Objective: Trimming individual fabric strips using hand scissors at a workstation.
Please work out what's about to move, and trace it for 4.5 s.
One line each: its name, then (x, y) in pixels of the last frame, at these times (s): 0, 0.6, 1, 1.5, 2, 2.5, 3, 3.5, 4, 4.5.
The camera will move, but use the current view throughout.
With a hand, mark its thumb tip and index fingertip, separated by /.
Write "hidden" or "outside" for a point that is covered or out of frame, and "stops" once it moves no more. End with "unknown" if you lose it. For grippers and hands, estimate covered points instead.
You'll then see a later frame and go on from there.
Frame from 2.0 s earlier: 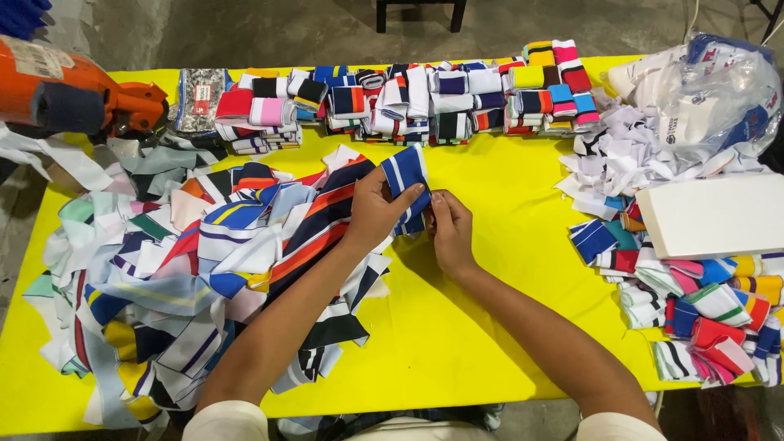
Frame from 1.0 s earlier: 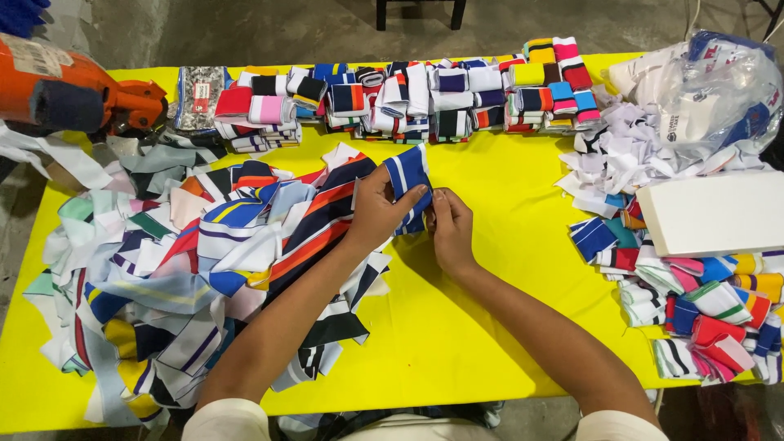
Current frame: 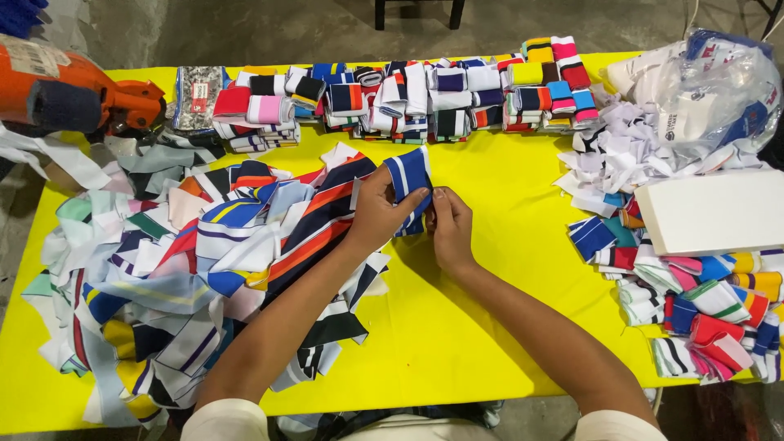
blue fabric strip with white stripes: (412, 184) (407, 182) (375, 164) (393, 152) (408, 169) (406, 178) (393, 154) (403, 184) (343, 136) (350, 137)
small dark hand scissors: hidden (431, 191) (434, 183) (443, 184) (449, 151) (454, 145) (446, 150) (463, 148) (412, 141) (394, 160)
left hand: (420, 191)/(404, 157) (414, 184)/(403, 161) (358, 136)/(367, 131) (383, 170)/(393, 132) (411, 145)/(412, 122) (409, 155)/(402, 118) (398, 159)/(393, 117) (397, 144)/(415, 147) (334, 112)/(331, 92) (354, 139)/(330, 91)
right hand: (437, 189)/(424, 215) (439, 191)/(425, 215) (444, 185)/(424, 207) (405, 187)/(409, 198) (408, 174)/(427, 174) (425, 150)/(424, 155) (422, 163)/(419, 164) (432, 159)/(429, 160) (426, 144)/(401, 179) (409, 148)/(387, 199)

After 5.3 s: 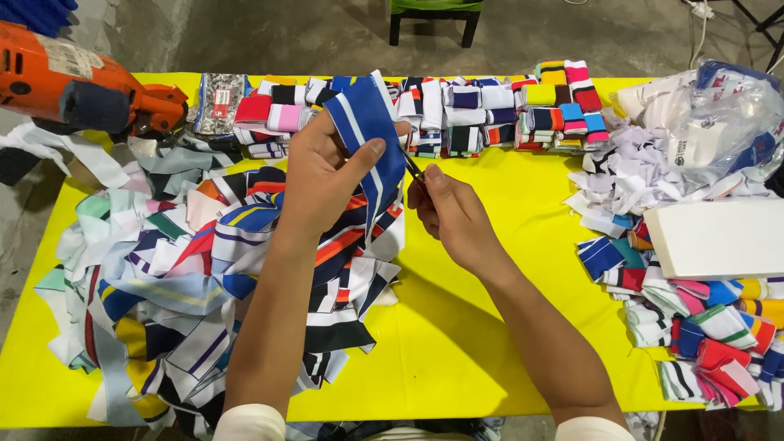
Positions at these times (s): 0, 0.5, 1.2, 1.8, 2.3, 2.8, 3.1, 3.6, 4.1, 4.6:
blue fabric strip with white stripes: (374, 137) (390, 154) (390, 160) (399, 163) (403, 156) (404, 157) (402, 155) (410, 159) stops
small dark hand scissors: (415, 172) (419, 170) (418, 175) (427, 170) (434, 171) (433, 170) (433, 169) (442, 167) stops
left hand: (371, 143)/(363, 107) (395, 152)/(385, 117) (390, 135)/(384, 109) (399, 140)/(393, 110) (408, 148)/(396, 112) (411, 148)/(397, 112) (409, 149)/(395, 110) (420, 157)/(406, 116) (423, 161)/(409, 120) (425, 164)/(411, 121)
right hand: (435, 165)/(406, 207) (439, 165)/(411, 205) (430, 172)/(408, 212) (444, 172)/(418, 210) (449, 173)/(420, 209) (448, 173)/(417, 205) (447, 174)/(419, 207) (458, 173)/(427, 206) stops

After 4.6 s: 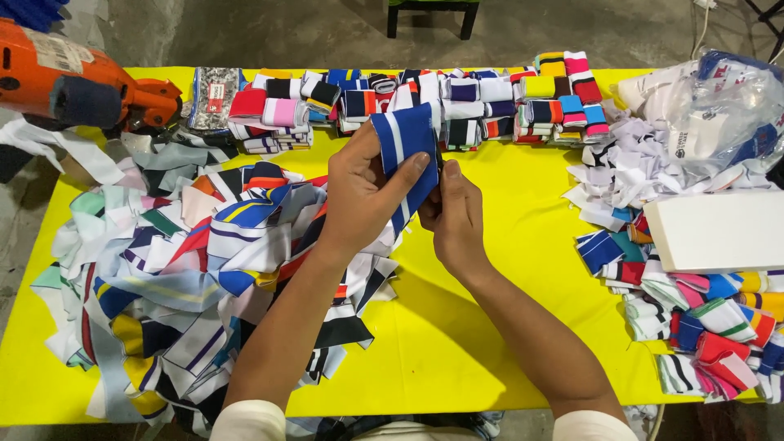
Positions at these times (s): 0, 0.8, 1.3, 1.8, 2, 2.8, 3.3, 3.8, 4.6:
blue fabric strip with white stripes: (410, 153) (422, 157) (423, 158) (425, 160) (425, 160) (428, 161) (432, 165) stops
small dark hand scissors: (440, 159) (451, 159) (452, 158) (453, 158) (456, 157) (458, 155) (459, 154) (465, 150) (466, 148)
left hand: (421, 158)/(407, 114) (435, 166)/(420, 117) (434, 168)/(418, 120) (436, 172)/(422, 123) (437, 171)/(425, 122) (433, 174)/(425, 128) (440, 177)/(432, 130) (441, 183)/(434, 133) (442, 189)/(435, 136)
right hand: (456, 164)/(426, 201) (469, 162)/(431, 192) (468, 158)/(430, 192) (471, 159)/(431, 188) (476, 157)/(426, 181) (478, 166)/(429, 176) (479, 166)/(432, 170) (488, 167)/(441, 164) (492, 168)/(448, 155)

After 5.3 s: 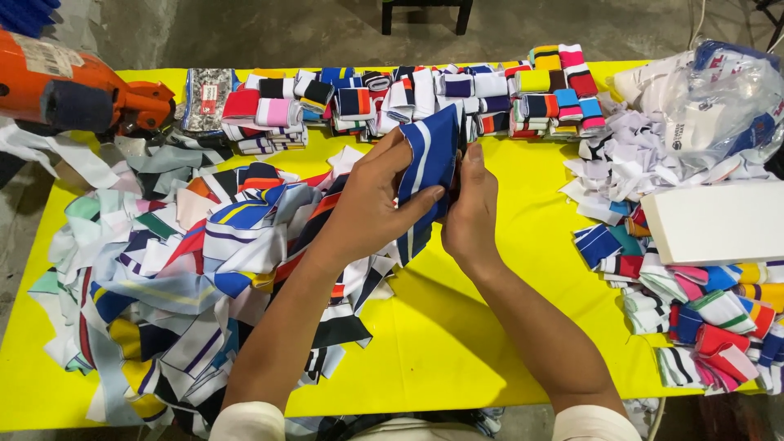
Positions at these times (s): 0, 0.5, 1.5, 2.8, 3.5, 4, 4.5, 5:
blue fabric strip with white stripes: (429, 169) (427, 170) (420, 176) (420, 186) (414, 184) (369, 198) (387, 215) (351, 202)
small dark hand scissors: (462, 145) (459, 141) (456, 140) (505, 150) (463, 141) (435, 194) (429, 184) (438, 205)
thin white fabric trimming: hidden hidden hidden hidden (441, 213) (425, 207) (413, 203) (403, 199)
left hand: (441, 190)/(434, 134) (438, 191)/(430, 133) (420, 195)/(423, 139) (437, 219)/(429, 133) (405, 147)/(419, 144) (355, 155)/(356, 154) (395, 198)/(392, 191) (343, 159)/(346, 163)
right hand: (487, 158)/(445, 141) (491, 163)/(449, 153) (479, 144)/(434, 167) (470, 158)/(462, 146) (442, 172)/(441, 156) (408, 213)/(413, 207) (402, 207)/(414, 198) (425, 228)/(421, 211)

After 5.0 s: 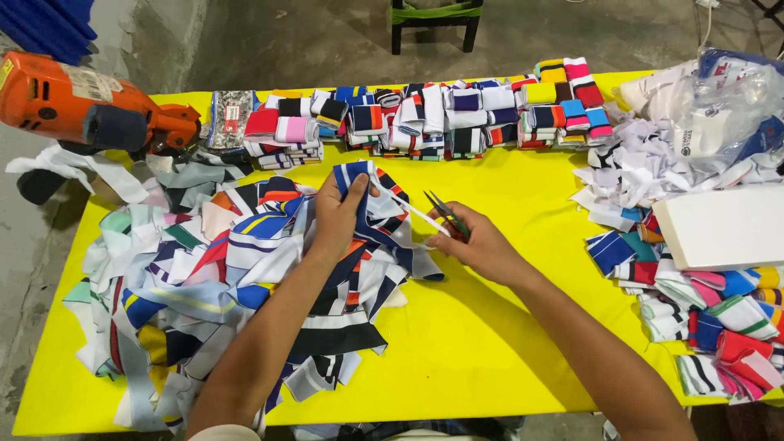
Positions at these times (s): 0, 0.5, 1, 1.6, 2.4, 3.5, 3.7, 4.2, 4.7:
blue fabric strip with white stripes: (365, 214) (375, 186) (408, 211) (402, 215) (395, 217) (409, 219) (412, 218) (411, 217) (401, 212)
small dark hand scissors: (448, 216) (545, 154) (431, 168) (415, 172) (436, 177) (431, 171) (436, 167) (432, 166) (444, 172)
thin white fabric trimming: (414, 211) (472, 169) (508, 181) stops
left hand: (356, 174)/(360, 178) (368, 174)/(364, 159) (400, 210)/(394, 163) (388, 180)/(405, 181) (401, 185)/(398, 188) (404, 182)/(398, 158) (397, 175)/(395, 171) (395, 178)/(402, 199) (388, 179)/(389, 169)
right hand: (436, 238)/(432, 221) (527, 153)/(528, 142) (420, 172)/(415, 182) (404, 179)/(400, 174) (422, 190)/(423, 184) (425, 185)/(423, 189) (430, 181)/(428, 184) (425, 179)/(419, 181) (445, 180)/(435, 187)

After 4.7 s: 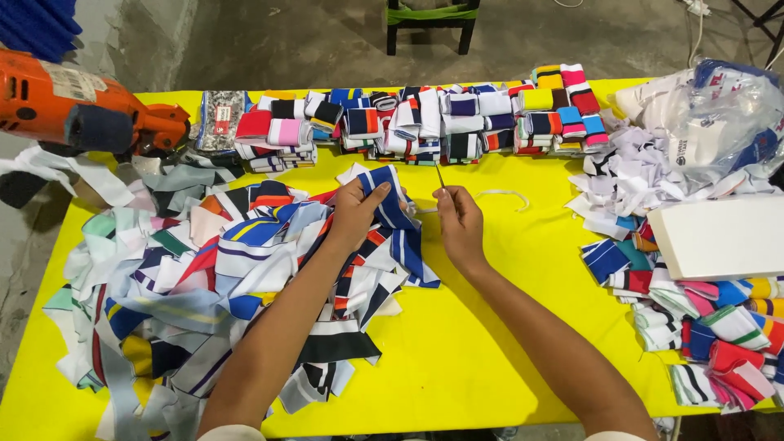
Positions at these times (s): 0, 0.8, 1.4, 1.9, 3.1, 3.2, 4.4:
blue fabric strip with white stripes: (397, 220) (401, 204) (406, 207) (403, 203) (415, 204) (415, 204) (422, 206)
small dark hand scissors: (441, 181) (422, 190) (432, 189) (435, 187) (439, 197) stops
left hand: (384, 186)/(384, 176) (387, 160)/(389, 151) (405, 176)/(400, 152) (395, 165)/(386, 152) (420, 183)/(407, 162) (420, 182)/(406, 160) (430, 187)/(416, 162)
right hand: (442, 189)/(432, 196) (438, 200)/(415, 202) (445, 197)/(423, 193) (446, 196)/(426, 196) (446, 191)/(429, 209) stops

